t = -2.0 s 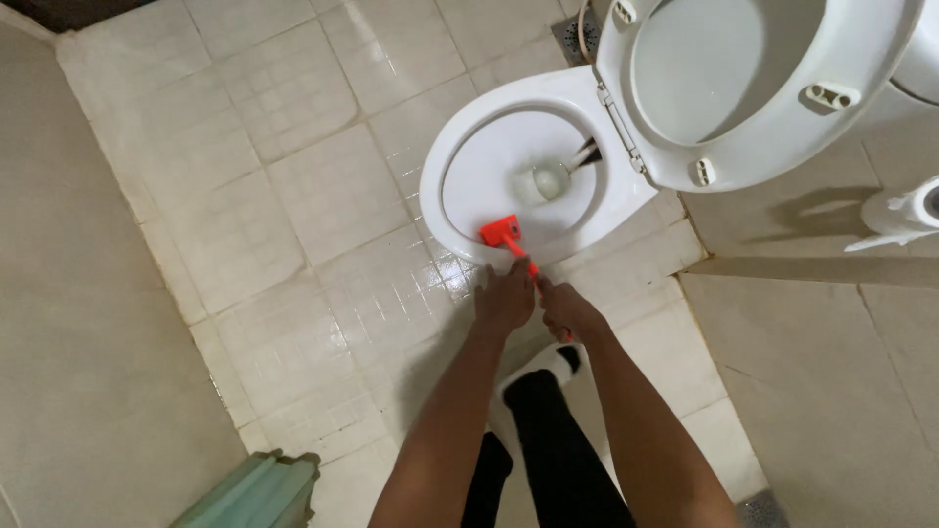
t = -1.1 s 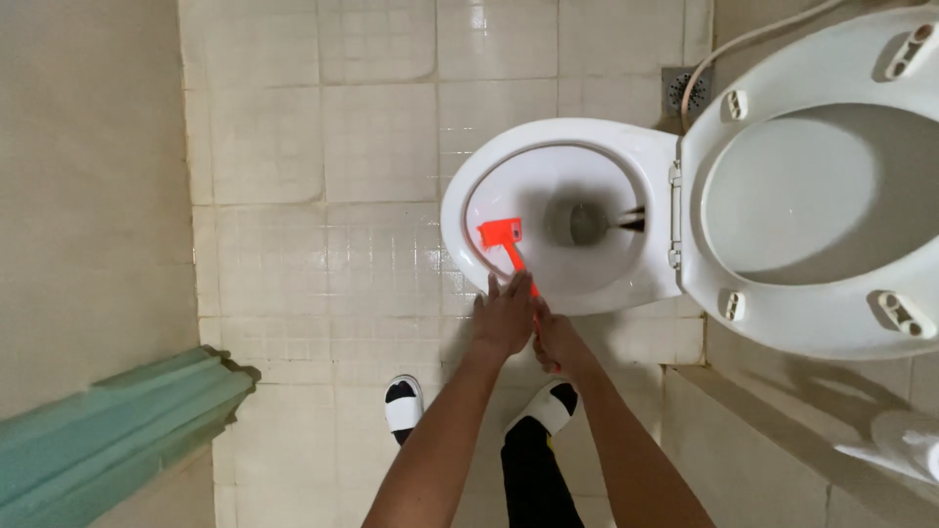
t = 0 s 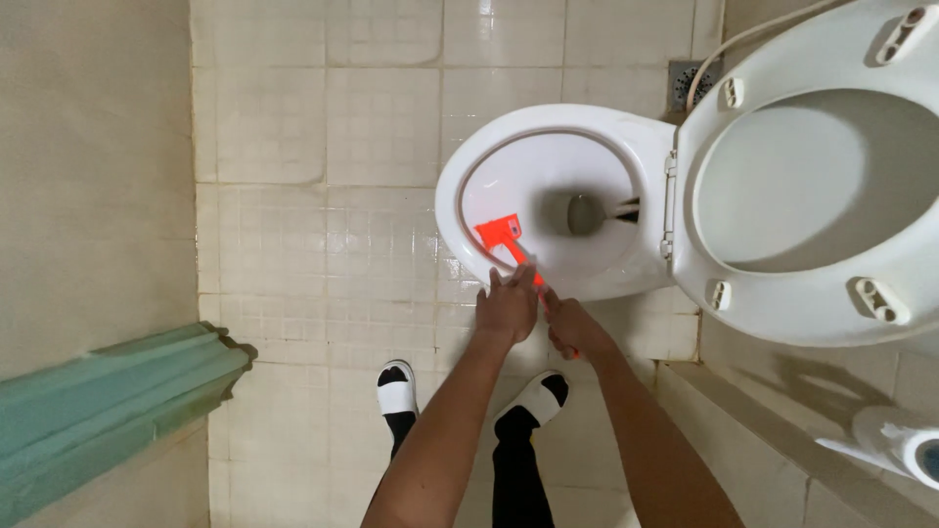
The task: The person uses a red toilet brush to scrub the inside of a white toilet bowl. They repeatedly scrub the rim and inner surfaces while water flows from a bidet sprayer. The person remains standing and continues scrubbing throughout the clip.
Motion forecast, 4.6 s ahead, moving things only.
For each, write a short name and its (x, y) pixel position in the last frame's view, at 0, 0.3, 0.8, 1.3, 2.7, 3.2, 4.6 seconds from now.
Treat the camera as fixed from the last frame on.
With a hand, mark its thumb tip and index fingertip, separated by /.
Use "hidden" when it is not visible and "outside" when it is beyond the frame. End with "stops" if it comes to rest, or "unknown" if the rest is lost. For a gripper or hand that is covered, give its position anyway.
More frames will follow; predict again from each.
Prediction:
red toilet brush: (524, 263) (537, 281) (510, 244) (504, 273) (487, 226) (490, 269) (514, 258)
left hand: (534, 294)/(529, 266) (558, 313)/(549, 288) (520, 278)/(513, 249) (520, 308)/(512, 280) (493, 261)/(491, 234) (491, 309)/(493, 281) (519, 287)/(517, 260)
right hand: (545, 284)/(549, 322) (567, 307)/(575, 342) (527, 270)/(529, 305) (531, 304)/(532, 338) (502, 259)/(495, 299) (506, 310)/(493, 346) (532, 282)/(531, 322)

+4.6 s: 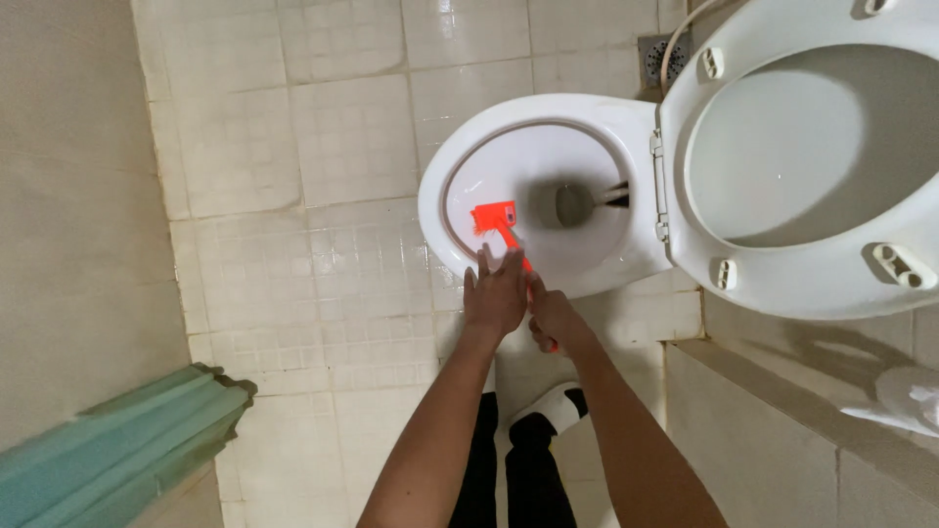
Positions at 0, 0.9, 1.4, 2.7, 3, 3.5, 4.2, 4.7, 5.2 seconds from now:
red toilet brush: (514, 248) (514, 244) (526, 267) (514, 182) (507, 192) (489, 257) (504, 274) (488, 241) (500, 265)
left hand: (523, 277)/(517, 250) (528, 270)/(518, 246) (548, 297)/(535, 270) (521, 219)/(517, 190) (517, 229)/(512, 200) (505, 292)/(495, 264) (522, 304)/(508, 274) (506, 270)/(495, 245) (521, 295)/(506, 269)
right hand: (536, 272)/(539, 313) (540, 266)/(544, 306) (556, 289)/(573, 327) (530, 218)/(517, 256) (528, 228)/(521, 265) (513, 288)/(510, 331) (532, 296)/(545, 336) (518, 266)/(529, 308) (530, 292)/(541, 334)

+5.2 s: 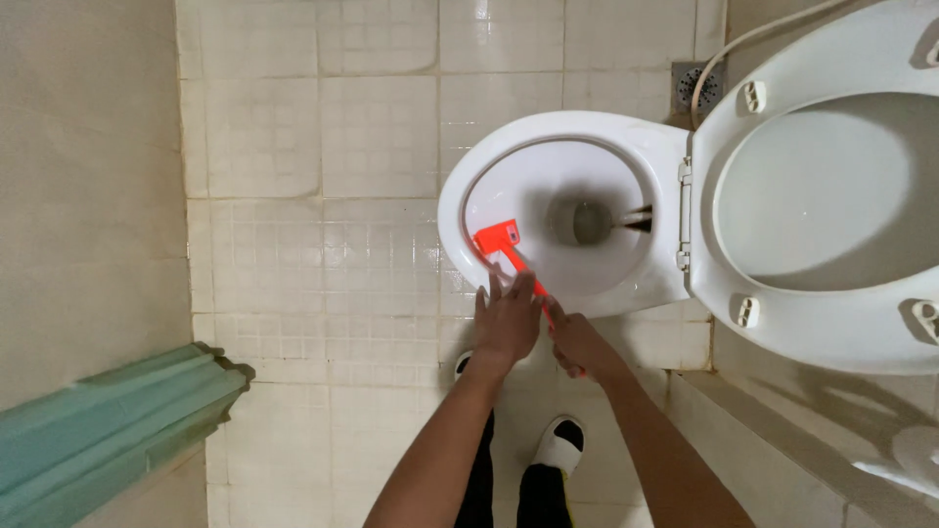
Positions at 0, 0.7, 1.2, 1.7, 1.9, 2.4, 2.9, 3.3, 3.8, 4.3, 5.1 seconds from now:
red toilet brush: (522, 268) (556, 297) (515, 253) (511, 224) (514, 258) (519, 279) (510, 221) (506, 266) (511, 300) (506, 371) (563, 522)
left hand: (541, 300)/(527, 272) (578, 327)/(564, 299) (529, 284)/(520, 257) (524, 253)/(517, 227) (525, 291)/(520, 265) (526, 314)/(524, 285) (516, 252)/(515, 225) (511, 295)/(511, 270) (495, 346)/(509, 312) (465, 437)/(500, 385) outside/(552, 520)
right hand: (550, 297)/(557, 341) (590, 327)/(608, 363) (540, 279)/(546, 325) (533, 255)/(535, 302) (533, 290)/(536, 336) (537, 313)/(535, 356) (527, 254)/(520, 298) (522, 297)/(515, 339) (505, 368)/(490, 383) (479, 463)/(460, 457) outside

